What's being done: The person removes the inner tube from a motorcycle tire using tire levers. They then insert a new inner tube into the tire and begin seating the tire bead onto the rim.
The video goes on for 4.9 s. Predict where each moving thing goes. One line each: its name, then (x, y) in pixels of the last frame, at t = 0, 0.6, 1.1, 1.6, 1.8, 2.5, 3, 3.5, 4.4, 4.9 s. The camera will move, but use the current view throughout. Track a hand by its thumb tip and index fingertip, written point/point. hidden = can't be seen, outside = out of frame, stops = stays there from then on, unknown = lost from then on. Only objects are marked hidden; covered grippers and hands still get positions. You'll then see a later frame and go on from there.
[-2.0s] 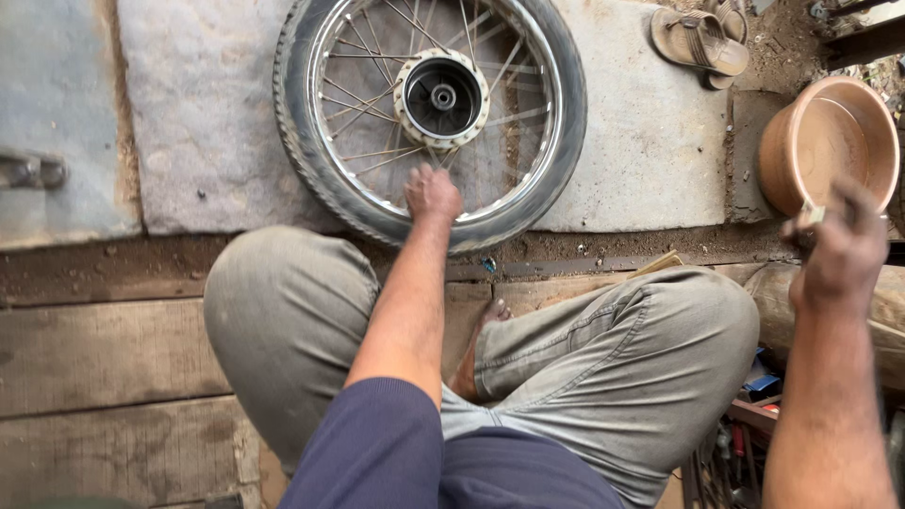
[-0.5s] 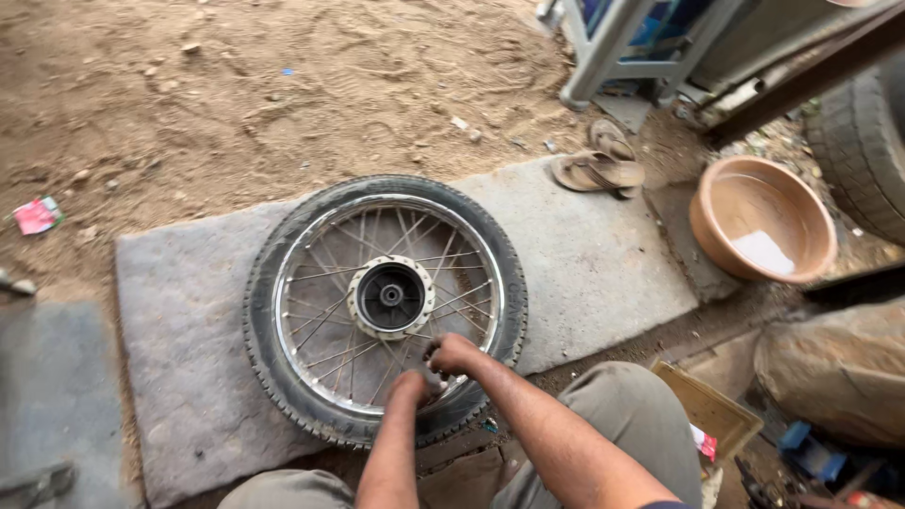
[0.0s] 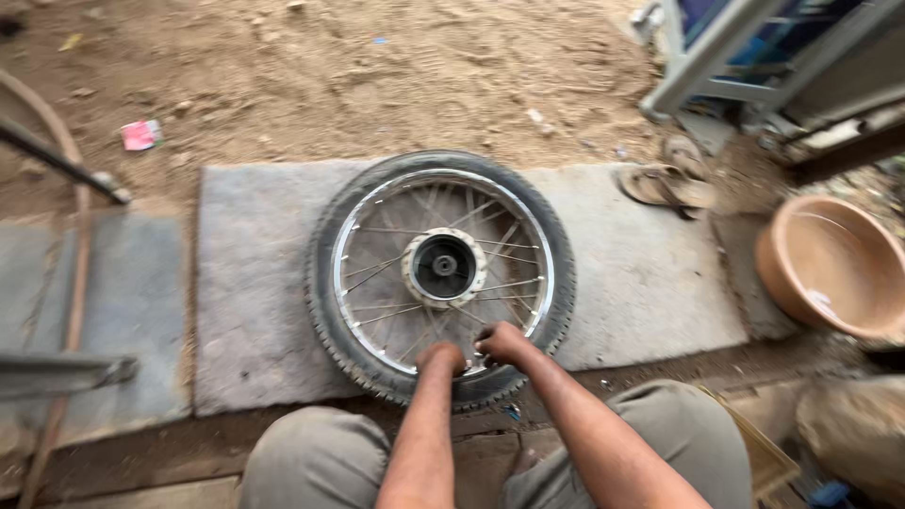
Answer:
small metal valve tool: (481, 353) (469, 362) (475, 361) (465, 379) (463, 387) (462, 385) (459, 385) (462, 387) (454, 377) (454, 379)
left hand: (463, 364)/(451, 358) (433, 350)/(438, 357) (453, 348)/(448, 356) (440, 345)/(444, 376) (428, 332)/(433, 367) (429, 337)/(417, 365) (440, 345)/(436, 374) (434, 342)/(436, 370) (438, 341)/(440, 367) (404, 329)/(396, 343)
right hand: (477, 346)/(474, 345) (469, 350)/(469, 351) (469, 346)/(469, 349) (465, 358)/(461, 369) (466, 365)/(466, 370) (466, 369)/(464, 367) (459, 369)/(459, 370) stops

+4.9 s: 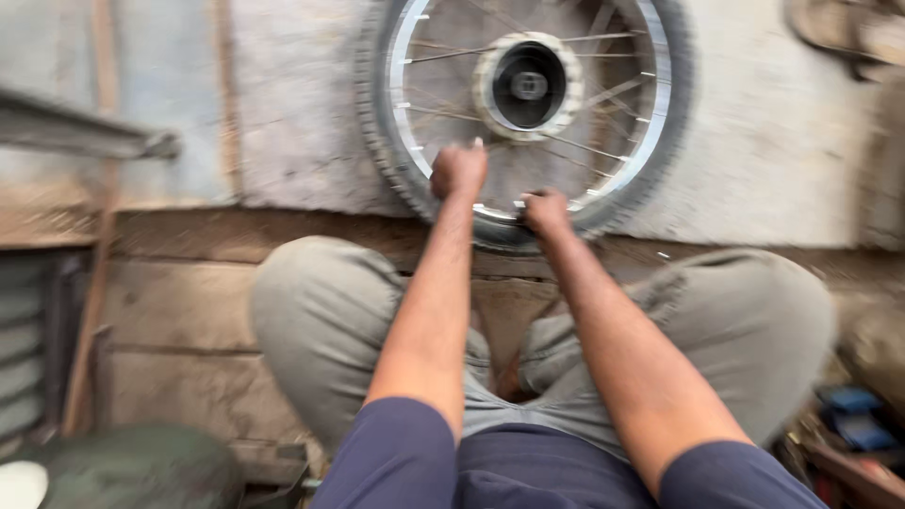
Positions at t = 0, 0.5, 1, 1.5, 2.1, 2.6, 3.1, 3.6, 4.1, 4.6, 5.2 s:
small metal valve tool: (519, 208) (523, 213) (525, 214) hidden hidden (513, 222) (523, 232) (523, 235) (524, 233) (528, 236) (529, 210)
left hand: (479, 141)/(466, 154) (325, 161)/(296, 167) (316, 162)/(307, 168) (773, 214)/(788, 197) (685, 158)/(676, 140) (504, 173)/(490, 188) (503, 161)/(482, 179) (505, 164)/(491, 189) (502, 180)/(489, 187) (498, 197)/(490, 195) (509, 206)/(491, 193)
right hand: (527, 196)/(526, 196) (530, 198)/(530, 198) (528, 203)/(533, 205) (519, 195)/(522, 190) (510, 189)/(519, 183) (525, 211)/(523, 216) (536, 215)/(530, 219) (535, 218)/(527, 221) (536, 219)/(527, 222) (540, 220)/(531, 224) (535, 218)/(540, 226)

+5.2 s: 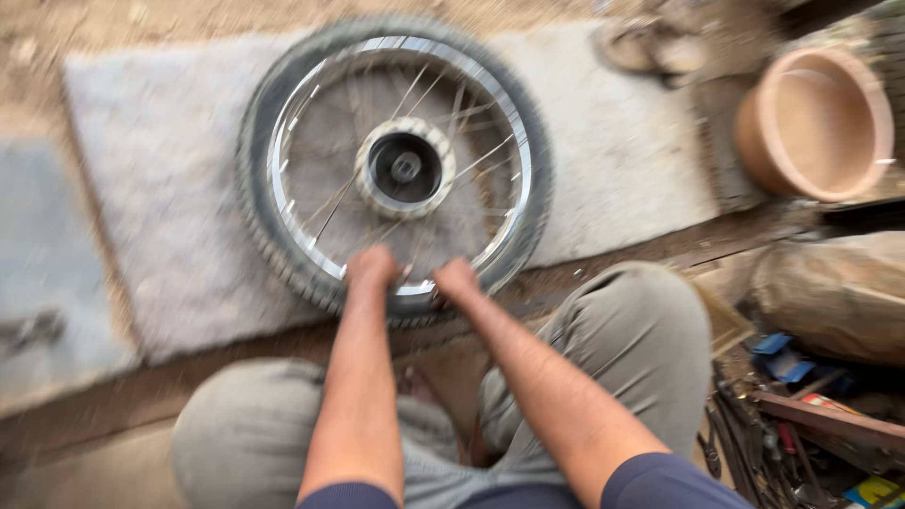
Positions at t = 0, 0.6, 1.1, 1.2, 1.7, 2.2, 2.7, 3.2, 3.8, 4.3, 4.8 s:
small metal valve tool: (423, 269) (417, 246) (410, 254) (408, 257) (408, 259) (403, 258) (405, 255) (401, 257) (397, 263) (401, 257) (408, 263)
left hand: (407, 271)/(387, 265) (411, 273)/(403, 269) (398, 267)/(396, 272) (399, 269)/(398, 273) (390, 263)/(395, 274) (394, 265)/(396, 266) (397, 256)/(398, 267) (383, 268)/(398, 272) (394, 275)/(393, 270) (395, 281)/(400, 275) (402, 275)/(401, 271)
right hand: (434, 272)/(443, 278) (412, 236)/(414, 234) (409, 247)/(414, 243) (408, 250)/(412, 248) (408, 249)/(413, 253) (407, 255)/(416, 256) (405, 257)/(417, 268) (398, 258)/(407, 262) (394, 260)/(392, 255) (402, 258)/(395, 249) (401, 254)/(398, 258)

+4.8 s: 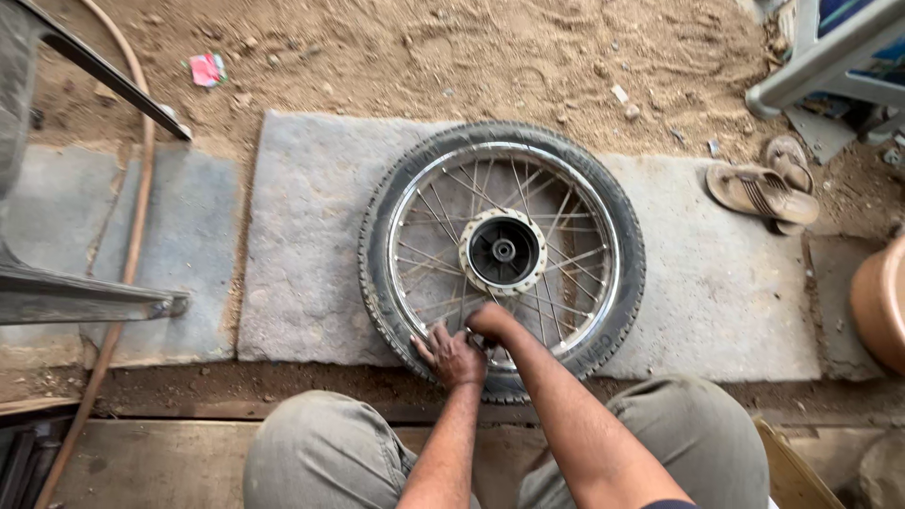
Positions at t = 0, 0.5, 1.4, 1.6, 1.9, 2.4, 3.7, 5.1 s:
right hand: (469, 325)/(465, 328) (470, 330)/(471, 325) (474, 326)/(482, 324) (476, 325)/(481, 329) (480, 322)/(485, 325) (478, 326)/(483, 324) (475, 316)/(485, 320) (473, 310)/(477, 305)

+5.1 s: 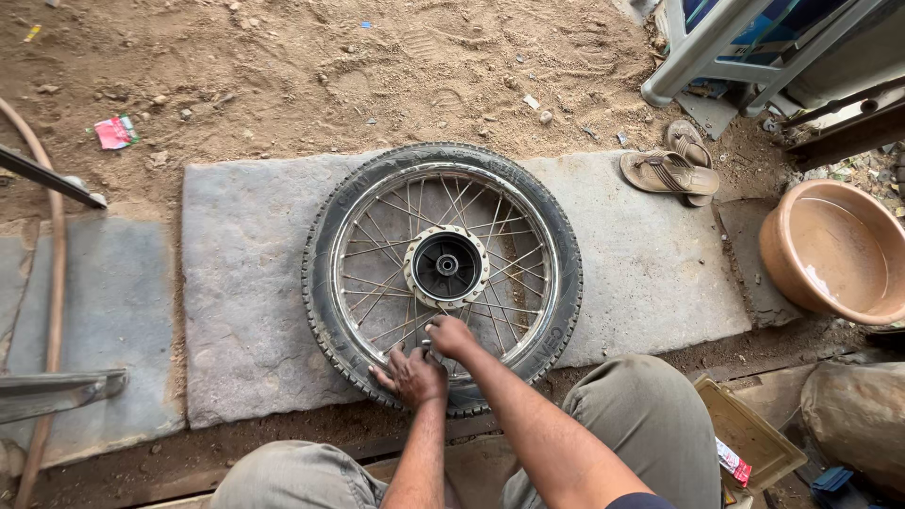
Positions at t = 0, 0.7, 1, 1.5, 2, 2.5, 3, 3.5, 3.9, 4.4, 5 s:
spoked motorcycle wheel with tire: (444, 273) (444, 273) (444, 273) (445, 280) (382, 277) (447, 168) (422, 200) (399, 229) (384, 249) (425, 262) (410, 272)
small metal valve tool: (426, 345) (316, 370) (263, 411) (239, 398) stops
left hand: (432, 353)/(430, 355) (324, 373)/(327, 375) (276, 403)/(272, 400) (355, 403)/(383, 399) (259, 371)/(256, 336) (447, 137)/(357, 109) unknown
right hand: (429, 329)/(433, 323) (464, 326)/(467, 323) (471, 325)/(476, 321) (459, 352)/(475, 352) (426, 273)/(435, 291) (557, 193)/(556, 206) (486, 238)/(497, 204) (554, 317)/(613, 248) (524, 313)/(537, 281) (558, 320)/(570, 291) (865, 442)/(861, 438)

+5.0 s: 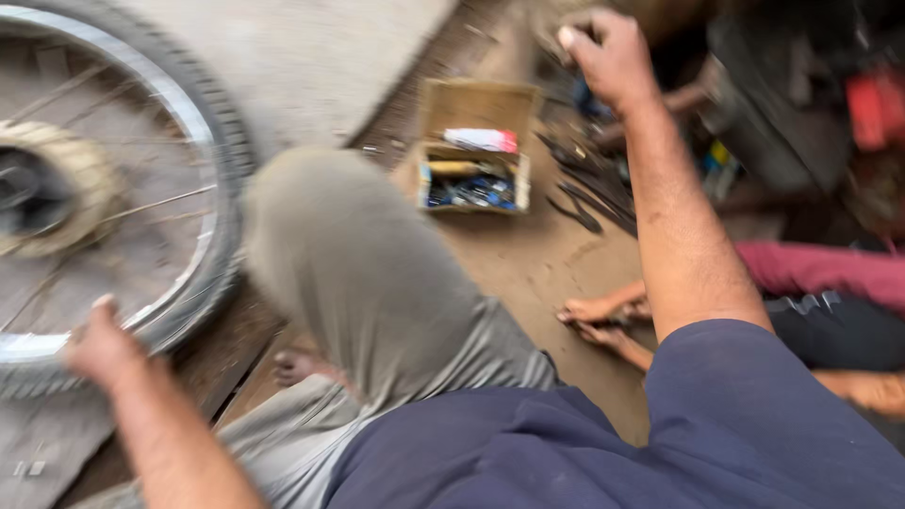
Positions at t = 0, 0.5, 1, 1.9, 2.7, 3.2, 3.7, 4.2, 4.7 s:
dark steel tire lever: hidden hidden (636, 216) outside outside hidden outside outside outside
slim steel tire lever: hidden hidden (627, 220) outside outside (24, 292) outside outside outside
left hand: (109, 299)/(85, 306) (110, 313)/(89, 321) (103, 328)/(75, 337) (68, 213)/outside outside outside outside outside outside
right hand: (565, 37)/(563, 34) (602, 208)/(609, 192) (588, 196)/(599, 189) outside outside unknown

